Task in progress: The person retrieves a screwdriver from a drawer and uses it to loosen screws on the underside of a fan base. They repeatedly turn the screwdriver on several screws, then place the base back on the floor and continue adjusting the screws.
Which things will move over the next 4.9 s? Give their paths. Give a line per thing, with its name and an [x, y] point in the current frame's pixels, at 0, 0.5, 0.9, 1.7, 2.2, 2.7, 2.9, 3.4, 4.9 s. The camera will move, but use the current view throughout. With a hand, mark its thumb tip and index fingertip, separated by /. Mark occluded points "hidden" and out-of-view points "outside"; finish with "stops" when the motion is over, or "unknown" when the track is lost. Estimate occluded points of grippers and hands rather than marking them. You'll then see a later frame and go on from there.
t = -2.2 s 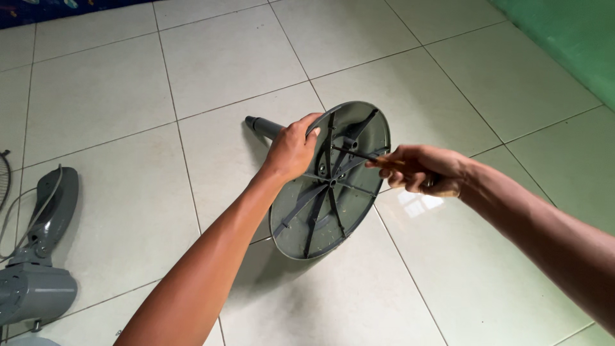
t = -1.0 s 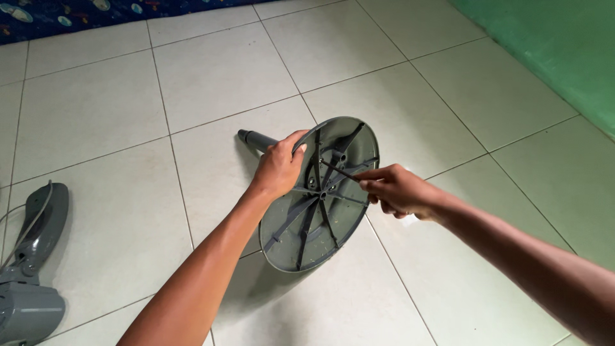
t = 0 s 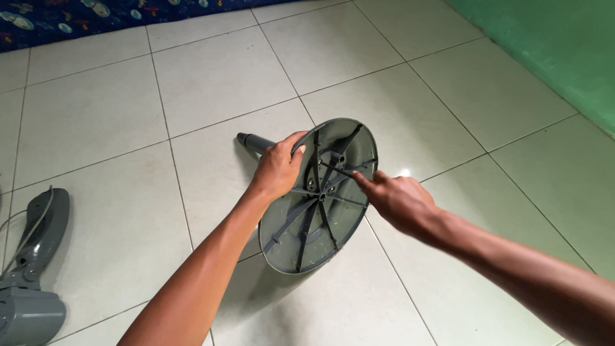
orange-handled screwdriver: [354, 178] [365, 187] [351, 178] [355, 175] [365, 186] [363, 187] [367, 187] [364, 184] [369, 186]
right hand: [366, 191]/[355, 177] [368, 176]/[355, 187] [376, 193]/[354, 177] [365, 192]/[354, 176] [364, 175]/[352, 186] [369, 188]/[363, 175] [368, 177]/[358, 187] [363, 188]/[359, 172] [365, 189]/[373, 190]

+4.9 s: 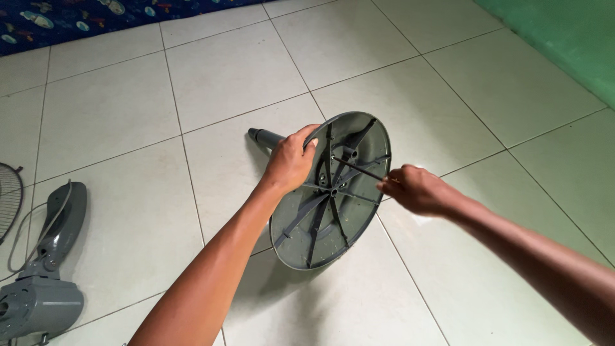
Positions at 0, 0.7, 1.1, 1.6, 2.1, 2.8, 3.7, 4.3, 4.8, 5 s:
gray fan base with stand: [332, 191] [330, 192] [330, 191] [329, 190] [330, 189] [329, 190] [331, 190] [352, 166] [202, 148] [202, 148]
orange-handled screwdriver: [381, 181] [381, 185] [381, 183] [382, 182] [373, 186] [340, 186] [346, 188] [363, 182] [300, 175] [222, 211]
small metal screw: [332, 157] [330, 158] [330, 157] [329, 157] [330, 156] hidden hidden [340, 185] [271, 193] [190, 242]
left hand: [315, 138]/[319, 125] [314, 138]/[318, 126] [313, 138]/[317, 125] [312, 138]/[317, 125] [313, 139]/[318, 125] [313, 138]/[316, 124] [322, 142]/[319, 123] [318, 160]/[316, 137] [249, 202]/[251, 186] [170, 255]/[169, 241]
right hand: [378, 183]/[386, 184] [378, 193]/[374, 168] [390, 175]/[372, 190] [382, 185]/[387, 177] [370, 194]/[373, 190] [338, 194]/[336, 176] [346, 190]/[342, 180] [350, 190]/[350, 181] [285, 192]/[283, 189] [209, 233]/[211, 235]

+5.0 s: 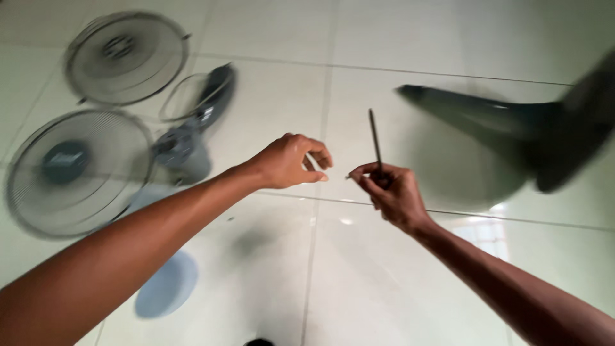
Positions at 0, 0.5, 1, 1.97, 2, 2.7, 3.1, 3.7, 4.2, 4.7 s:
gray fan base with stand: [548, 127] [548, 127] [548, 127] [548, 127] [548, 127] [548, 127] [548, 127] [502, 178] [513, 184] [513, 185]
orange-handled screwdriver: [379, 163] [250, 219] [245, 219] [280, 201] [285, 198] [580, 136] outside [552, 233] [545, 226] [542, 226]
small metal screw: [348, 178] [224, 224] [219, 220] [226, 216] [226, 216] hidden hidden hidden hidden hidden
small metal screw: [496, 182] [496, 182] [496, 182] [496, 182] [496, 182] [496, 182] [496, 182] [496, 182] [496, 182] [522, 167]
left hand: [323, 179]/[325, 166] [216, 237]/[217, 229] [227, 245]/[223, 229] [226, 229]/[220, 218] [226, 227]/[220, 216] [445, 119]/[428, 112] [580, 103]/[553, 74] [523, 120]/[516, 115] [525, 130]/[518, 129] [527, 129]/[518, 129]
right hand: [358, 177]/[355, 179] [235, 225]/[237, 230] [230, 225]/[234, 227] [265, 206]/[268, 208] [270, 203]/[273, 206] [567, 156]/[546, 138] outside [551, 230]/[541, 198] [543, 226]/[533, 195] [539, 225]/[529, 195]

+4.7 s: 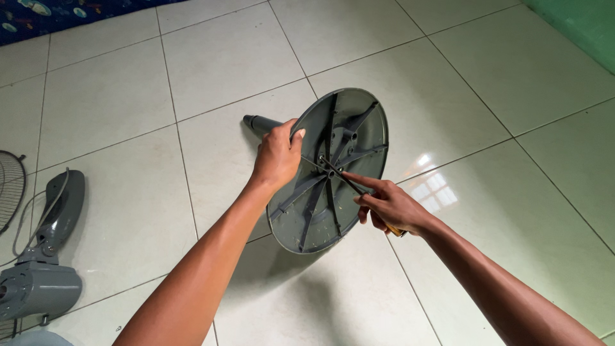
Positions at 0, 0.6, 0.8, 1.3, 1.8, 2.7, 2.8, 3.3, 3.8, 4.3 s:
orange-handled screwdriver: [362, 194] [368, 183] [365, 183] [365, 180] [369, 179] [372, 179] [371, 178] [373, 176] stops
right hand: [357, 196]/[346, 173] [366, 174]/[345, 169] [364, 176]/[345, 168] [360, 187]/[357, 166] [376, 176]/[364, 179] [387, 174]/[369, 178] [381, 178]/[370, 177] [388, 177]/[369, 173] [379, 180]/[366, 163] [395, 168]/[371, 177]

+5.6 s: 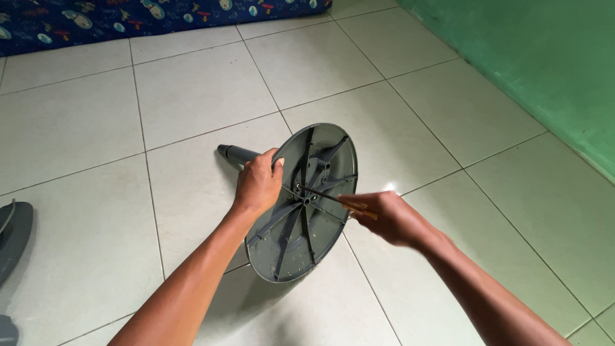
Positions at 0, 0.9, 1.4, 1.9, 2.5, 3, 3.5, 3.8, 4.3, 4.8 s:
right hand: [354, 212]/[339, 195] [354, 213]/[338, 196] [368, 192]/[353, 207] [351, 210]/[356, 191] [353, 213]/[343, 195] [374, 190]/[353, 203] [363, 217]/[341, 198] [364, 191]/[347, 204] [361, 217]/[344, 197] [377, 199]/[355, 207]

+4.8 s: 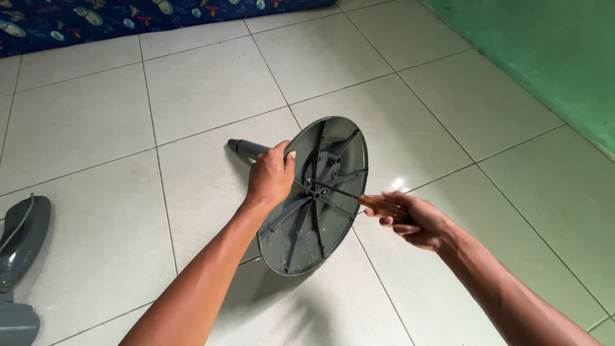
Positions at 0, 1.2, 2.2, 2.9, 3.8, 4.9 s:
gray fan base with stand: [314, 195] [310, 195] [312, 197] [312, 201] [323, 145] [323, 145]
orange-handled screwdriver: [364, 200] [346, 181] [406, 244] [384, 235] [315, 268] outside
small metal screw: [309, 180] hidden [378, 237] [376, 243] hidden outside
left hand: [294, 153]/[292, 150] [290, 153]/[289, 151] [293, 152]/[291, 149] [291, 159]/[288, 155] [198, 191]/[187, 175] outside
right hand: [386, 195]/[364, 203] [333, 185]/[339, 192] [397, 245]/[397, 239] [377, 242]/[381, 241] [312, 281]/[309, 278] outside

